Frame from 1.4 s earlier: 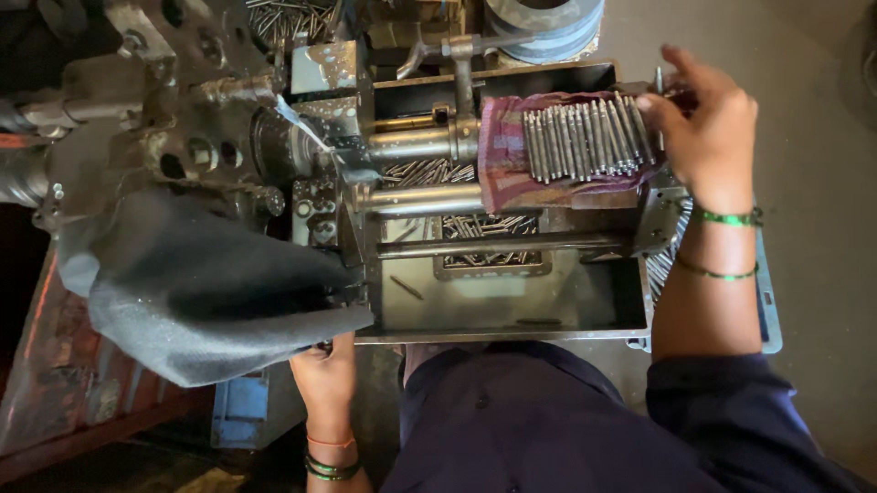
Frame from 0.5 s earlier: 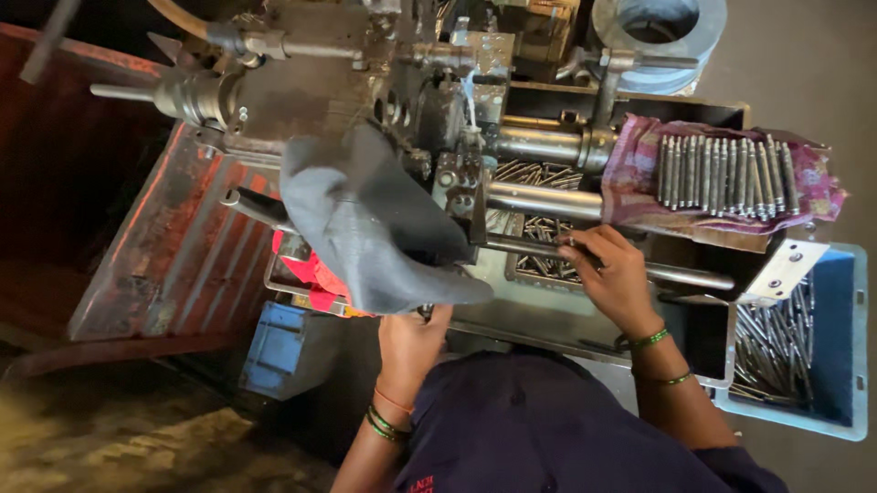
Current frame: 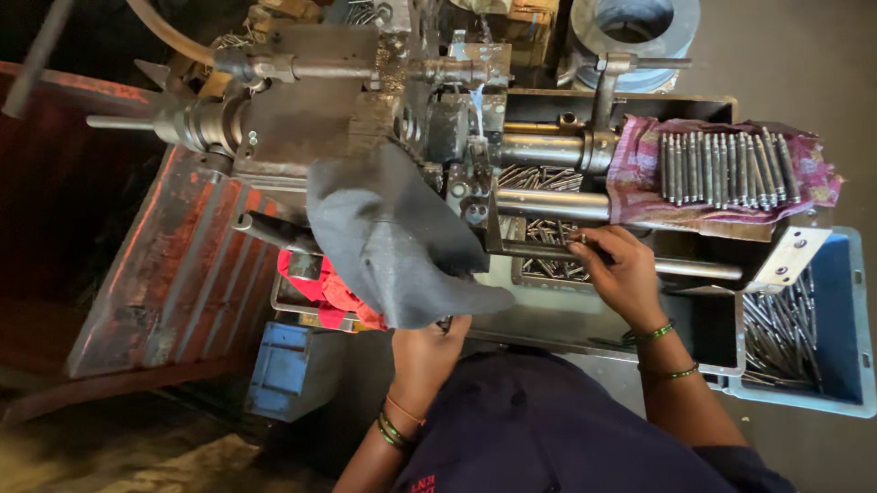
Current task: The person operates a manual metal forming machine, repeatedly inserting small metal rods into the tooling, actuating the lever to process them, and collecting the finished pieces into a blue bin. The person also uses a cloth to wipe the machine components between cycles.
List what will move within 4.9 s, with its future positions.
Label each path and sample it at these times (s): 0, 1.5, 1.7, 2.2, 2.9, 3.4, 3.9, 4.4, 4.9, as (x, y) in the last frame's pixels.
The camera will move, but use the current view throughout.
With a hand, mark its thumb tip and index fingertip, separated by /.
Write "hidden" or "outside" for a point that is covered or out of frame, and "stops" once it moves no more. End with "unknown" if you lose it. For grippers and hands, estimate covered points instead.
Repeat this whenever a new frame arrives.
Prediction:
small steel rod: (577, 237) (576, 235) (576, 236) (574, 236) (571, 235) (572, 236) (545, 209) (494, 132) (484, 137)
left hand: (465, 308)/(455, 296) (466, 314)/(458, 304) (466, 315)/(458, 305) (464, 315)/(457, 303) (465, 313)/(458, 302) (466, 315)/(458, 301) (467, 314)/(451, 297) (471, 312)/(451, 326) (470, 312)/(455, 315)
right hand: (573, 247)/(576, 235) (568, 238)/(574, 232) (568, 239)/(574, 232) (565, 239)/(572, 232) (564, 239)/(571, 230) (564, 241)/(570, 233) (541, 215)/(541, 209) (491, 133)/(501, 137) (487, 133)/(494, 138)

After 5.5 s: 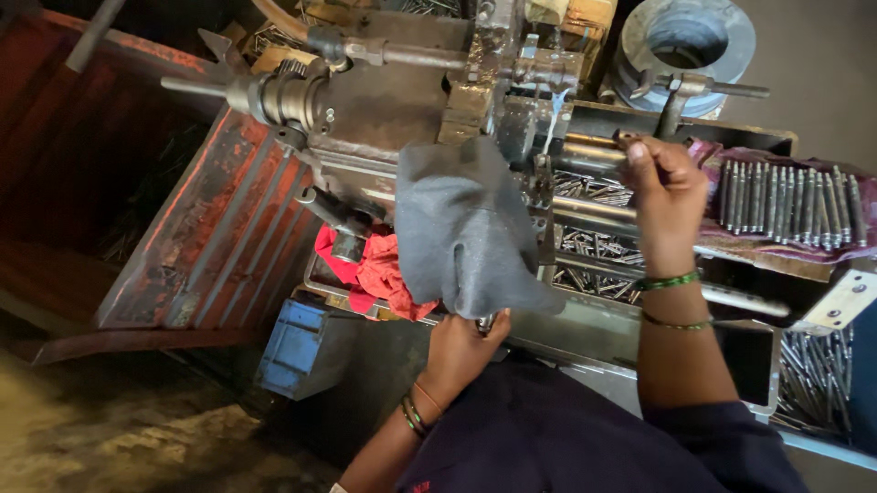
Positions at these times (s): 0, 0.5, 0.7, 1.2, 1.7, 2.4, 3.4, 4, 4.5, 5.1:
left hand: (507, 314)/(490, 320) (506, 313)/(489, 322) (507, 315)/(493, 318) (505, 314)/(492, 325) (507, 314)/(492, 319) (507, 312)/(486, 319) (508, 313)/(489, 317) (508, 314)/(494, 306) (508, 311)/(495, 297) (510, 311)/(502, 296)
right hand: (635, 147)/(627, 146) (604, 152)/(593, 143) (594, 155)/(583, 144) (580, 167)/(556, 144) (569, 190)/(557, 148) stops

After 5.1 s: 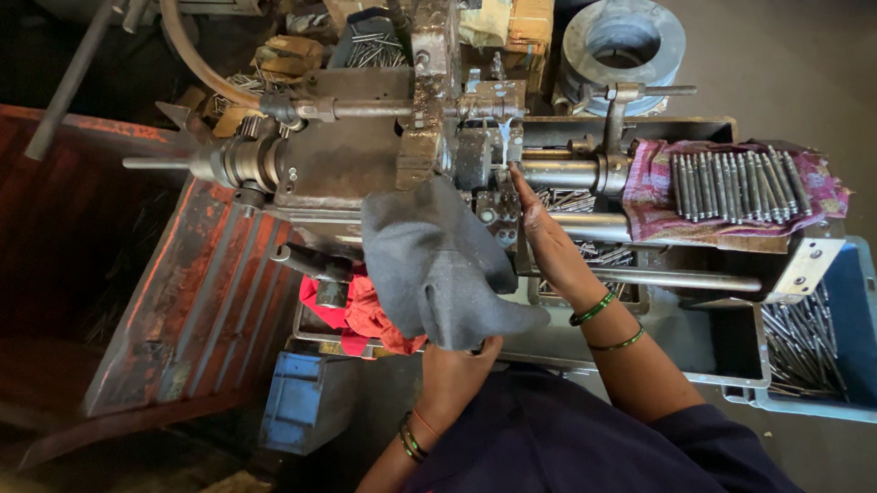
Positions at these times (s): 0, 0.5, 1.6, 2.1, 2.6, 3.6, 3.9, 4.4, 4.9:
cloth-covered machine feed lever: (476, 348) (476, 348) (474, 339) (473, 337) (470, 336) (465, 341) (448, 352) (399, 361) (397, 359)
left hand: (496, 333)/(486, 319) (497, 331)/(484, 322) (494, 326)/(484, 326) (494, 323)/(485, 320) (493, 322)/(486, 316) (487, 326)/(480, 315) (473, 338)/(468, 335) (426, 345)/(427, 352) (421, 335)/(423, 357)

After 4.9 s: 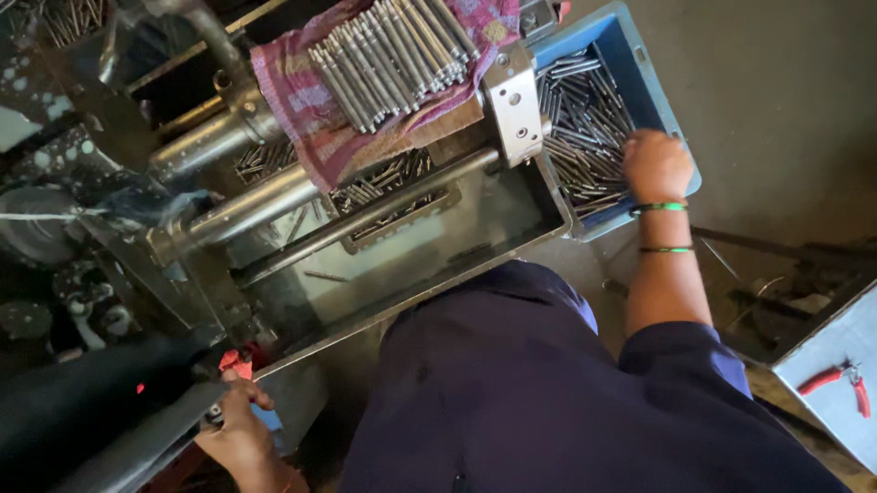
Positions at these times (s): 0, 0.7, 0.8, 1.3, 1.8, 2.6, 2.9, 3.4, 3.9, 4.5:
small steel rod: hidden hidden hidden (595, 136) (633, 99) (444, 103) (280, 137) (228, 120) (231, 129) (140, 145)
cloth-covered machine feed lever: (214, 416) (203, 434) (204, 433) (200, 433) (225, 408) (255, 369) (254, 371) hidden hidden hidden
left hand: (232, 373)/(247, 392) (218, 386)/(229, 400) (221, 387)/(225, 396) (220, 390)/(226, 398) (249, 373)/(247, 371) (265, 337)/(245, 327) (277, 342)/(223, 322) outside outside outside
right hand: (627, 134)/(631, 135) (601, 162)/(615, 140) (599, 167)/(611, 150) (593, 163)/(593, 152) (656, 115)/(658, 114) (436, 144)/(424, 85) (278, 136)/(270, 125) (214, 106)/(219, 113) (225, 124)/(227, 124) (139, 154)/(165, 148)

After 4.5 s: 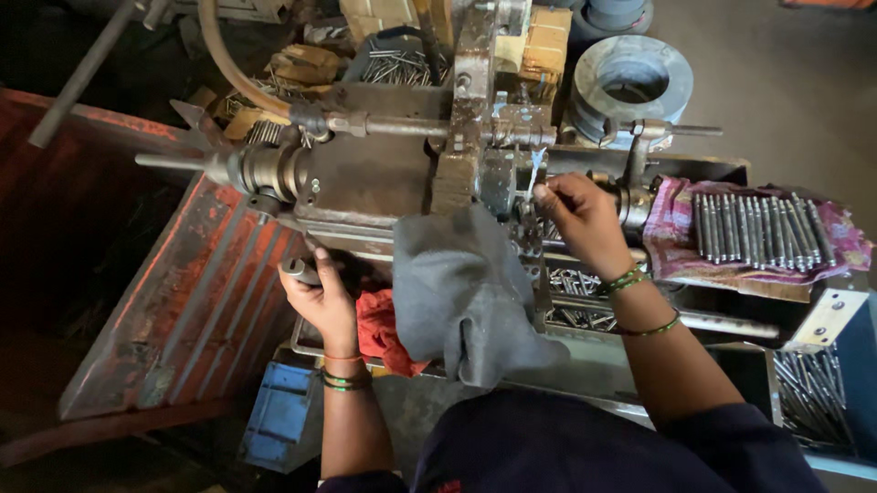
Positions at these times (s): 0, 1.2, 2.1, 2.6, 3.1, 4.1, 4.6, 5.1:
right hand: (539, 193)/(546, 199) (566, 198)/(556, 188) (565, 240)/(558, 184) (557, 248)/(559, 192) (553, 253)/(557, 195) (571, 244)/(561, 184) stops

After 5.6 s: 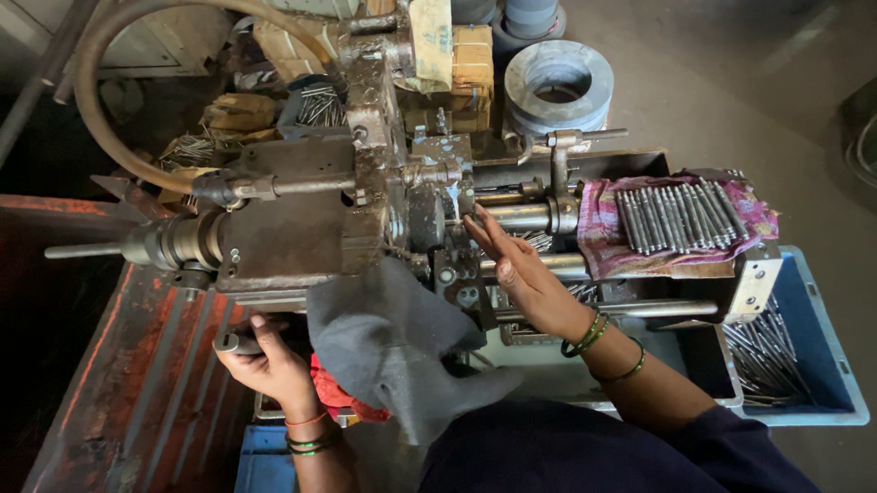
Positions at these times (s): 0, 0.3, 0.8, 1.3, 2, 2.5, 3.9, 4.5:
left hand: (256, 318)/(249, 328) (259, 321)/(245, 323) (260, 321)/(249, 329) (259, 322)/(246, 328) (259, 324)/(249, 330) (263, 320)/(258, 329) (260, 309)/(248, 309) (265, 314)/(254, 314)
right hand: (502, 265)/(486, 209) (502, 263)/(485, 207) (502, 265)/(484, 206) (503, 264)/(483, 206) (543, 228)/(536, 215) (621, 213)/(634, 190) (577, 205)/(569, 193) (576, 204)/(567, 193)

